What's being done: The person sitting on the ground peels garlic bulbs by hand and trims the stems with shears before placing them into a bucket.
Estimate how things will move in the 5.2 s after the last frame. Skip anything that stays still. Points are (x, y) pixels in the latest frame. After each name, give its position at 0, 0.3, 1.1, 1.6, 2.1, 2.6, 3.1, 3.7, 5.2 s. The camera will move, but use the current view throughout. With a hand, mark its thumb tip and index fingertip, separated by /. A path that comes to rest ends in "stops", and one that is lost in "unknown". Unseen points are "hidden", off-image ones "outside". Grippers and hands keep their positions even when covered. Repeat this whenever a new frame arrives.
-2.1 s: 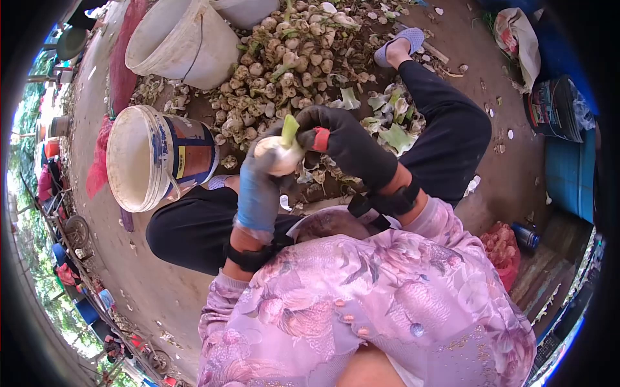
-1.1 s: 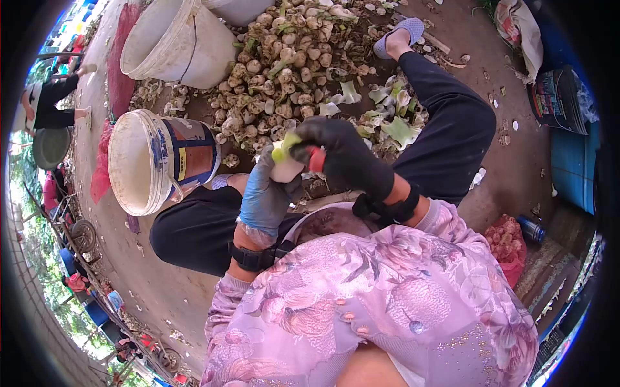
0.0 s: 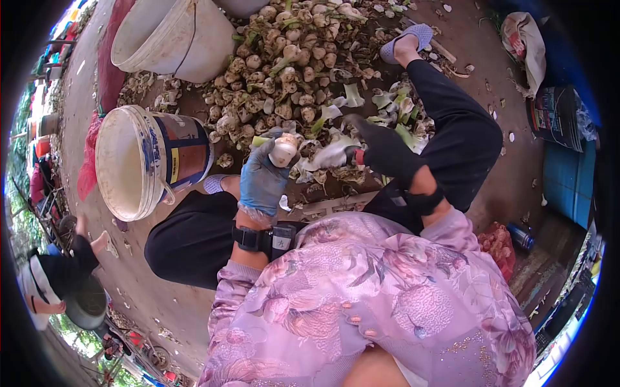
small red-handled cutting tool: (357, 156) (322, 172) (336, 161) (302, 127) (301, 152) (325, 168) (338, 173) (389, 121) (334, 141)
garlic bulb with green stem: (283, 151) (296, 155) (197, 158) hidden hidden hidden hidden hidden hidden
garlic bulb with green stem: hidden hidden hidden hidden (288, 122) (301, 171) (289, 186) (278, 166) (144, 21)
left hand: (268, 143)/(278, 134) (289, 158)/(289, 142) (187, 155)/(191, 141) (210, 119)/(242, 112) (282, 134)/(275, 127) (315, 177)/(294, 151) (278, 176)/(295, 167) (246, 160)/(264, 142) (166, 59)/(166, 51)
right hand: (349, 151)/(350, 137) (315, 169)/(319, 156) (334, 159)/(334, 156) (301, 122)/(310, 111) (293, 140)/(300, 109) (312, 161)/(319, 145) (322, 172)/(306, 161) (381, 116)/(376, 106) (332, 144)/(332, 140)

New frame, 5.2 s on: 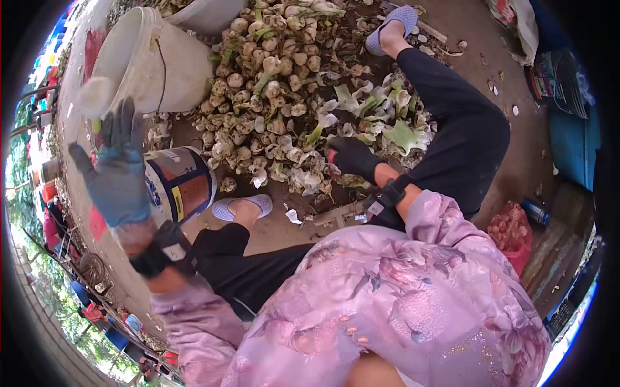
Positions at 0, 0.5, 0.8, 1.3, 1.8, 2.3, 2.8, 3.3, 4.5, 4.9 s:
small red-handled cutting tool: (331, 156) (294, 118) (297, 186) (316, 209) (340, 208) (327, 180) (325, 203) (321, 211) hidden (298, 168)
garlic bulb with green stem: hidden (287, 112) (269, 163) (286, 220) (293, 229) (239, 206) (293, 204) (297, 200) (113, 62) hidden
left hand: (131, 130)/(130, 117) (262, 158)/(269, 154) (280, 164)/(265, 145) (304, 230)/(279, 204) (283, 232)/(284, 207) (264, 206)/(261, 191) (282, 207)/(277, 191) (294, 207)/(292, 194) (126, 135)/(151, 108) (275, 172)/(272, 168)
right hand: (330, 160)/(329, 154) (296, 115)/(292, 103) (289, 167)/(285, 145) (292, 205)/(300, 199) (315, 216)/(302, 210) (328, 182)/(326, 176) (319, 197)/(318, 185) (314, 207)/(321, 195) (293, 159)/(294, 151) (296, 167)/(296, 149)

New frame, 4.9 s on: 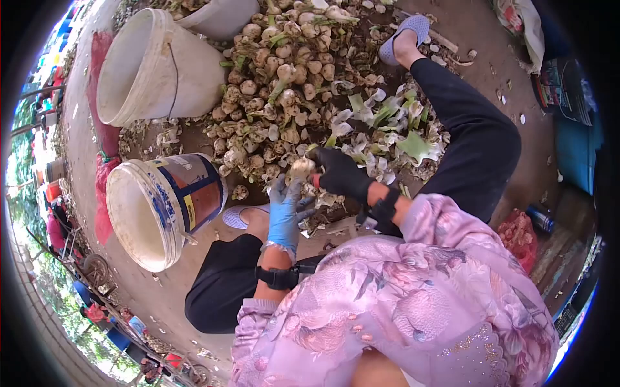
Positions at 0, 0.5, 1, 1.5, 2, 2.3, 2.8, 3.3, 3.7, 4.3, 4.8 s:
small red-handled cutting tool: (316, 180) (335, 217) (370, 224) (366, 176) (339, 232) (359, 196) (356, 191) (351, 178) (328, 225) (351, 179) (329, 165)
garlic bulb with green stem: (302, 169) (308, 228) (305, 247) (313, 234) (310, 231) (303, 234) (297, 234) (293, 221) (302, 220) (289, 229) (151, 215)
left hand: (295, 184)/(290, 179) (332, 237)/(301, 210) (278, 234)/(307, 219) (304, 228)/(297, 206) (309, 231)/(303, 210) (286, 229)/(287, 210) (275, 224)/(282, 212) (264, 220)/(269, 212) (285, 216)/(283, 208) (257, 224)/(268, 210) (170, 224)/(187, 193)
right hand: (314, 179)/(313, 161) (318, 215)/(316, 204) (347, 230)/(338, 228) (361, 180)/(357, 171) (333, 235)/(337, 224) (353, 196)/(359, 190) (341, 199)/(346, 193) (349, 180)/(349, 166) (329, 218)/(329, 207) (350, 178)/(351, 173) (331, 161)/(329, 157)

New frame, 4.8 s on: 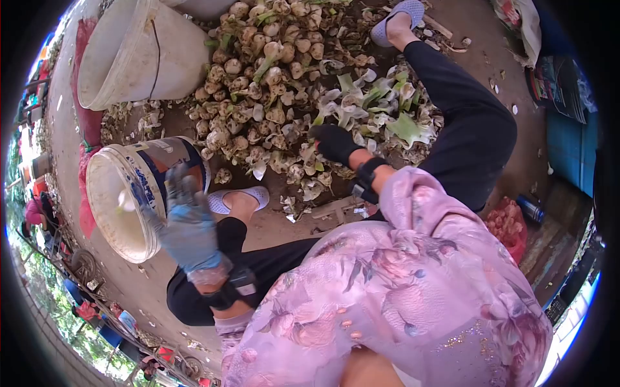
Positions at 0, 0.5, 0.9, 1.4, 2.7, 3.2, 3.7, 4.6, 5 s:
small red-handled cutting tool: (317, 145) (314, 124) (359, 148) (355, 209) (352, 158) (343, 168) (348, 157) (354, 211) (346, 238)
garlic bulb with thin stem: hidden (288, 126) (289, 190) (321, 219) (308, 207) (307, 218) (313, 235) (310, 223) (319, 227)
left hand: (146, 209)/(165, 175) (252, 169)/(242, 152) (306, 202)/(282, 171) (337, 226)/(312, 203) (304, 203)/(316, 190) (293, 211)/(316, 209) (318, 233)/(316, 215) (288, 212)/(323, 219) (309, 225)/(329, 224)
right hand: (318, 141)/(316, 137) (312, 123)/(301, 116) (346, 138)/(350, 114) (336, 208)/(325, 199) (347, 155)/(346, 138) (333, 165)/(327, 154) (343, 156)/(337, 138) (339, 210)/(341, 193) (344, 238)/(343, 228)

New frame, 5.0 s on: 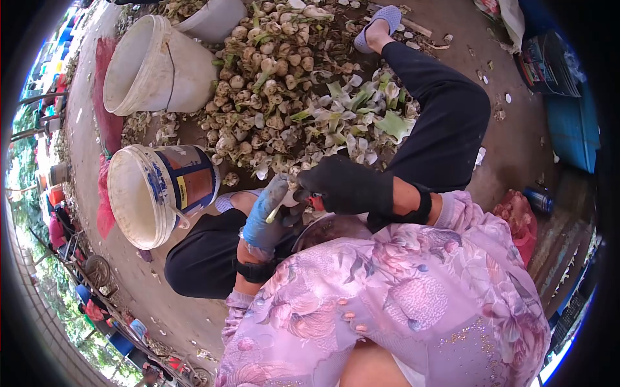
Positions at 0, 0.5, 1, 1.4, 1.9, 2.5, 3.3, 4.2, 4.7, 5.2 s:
small red-handled cutting tool: (315, 201) (311, 200) (314, 201) (330, 135) (309, 167) (322, 95) (335, 127) (337, 132) (325, 178) (311, 181)
garlic bulb with thin stem: (289, 189) (286, 188) (284, 189) (284, 185) (273, 158) (130, 47) hidden hidden hidden hidden
garlic bulb with long green stem: (268, 66) (268, 66) (268, 66) (268, 66) (268, 66) (268, 66) (271, 65) (297, 149) (290, 180) (281, 181)
left hand: (276, 180)/(298, 187) (271, 176)/(296, 186) (277, 188)/(289, 181) (284, 189)/(289, 173) (287, 175)/(286, 151) (140, 65)/(162, 59) (285, 83)/(264, 75) (322, 143)/(288, 129) (315, 198)/(285, 176) (279, 197)/(272, 176)
right hand: (312, 201)/(312, 192) (309, 196)/(305, 187) (307, 197)/(306, 185) (311, 135)/(317, 134) (309, 157)/(300, 150) (313, 90)/(308, 84) (326, 117)/(315, 110) (319, 127)/(317, 126) (309, 178)/(299, 173) (292, 180)/(279, 170)

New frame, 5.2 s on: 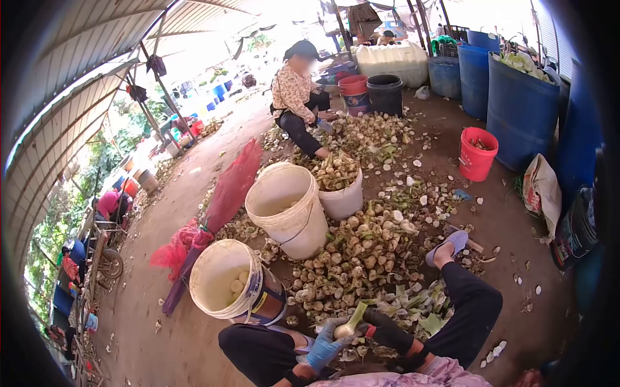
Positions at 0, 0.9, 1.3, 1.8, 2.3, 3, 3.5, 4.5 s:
small red-handled cutting tool: (369, 331) (381, 327) (362, 335) (372, 335) (352, 344) (361, 332) (368, 322) (371, 317)
garlic bulb with long green stem: (344, 331) (339, 333) (338, 331) (340, 333) (299, 266) hidden hidden hidden
left hand: (348, 332)/(347, 321) (327, 320)/(338, 318) (335, 319)/(340, 312) (330, 317)/(341, 316) (301, 266)/(306, 265) (331, 309)/(332, 308) (347, 318)/(342, 309) (332, 313)/(339, 312)
right hand: (360, 326)/(354, 319) (371, 332)/(366, 328) (351, 331)/(356, 329) (369, 336)/(374, 336) (352, 342)/(348, 340) (354, 334)/(353, 329) (357, 317)/(361, 304) (361, 317)/(357, 320)

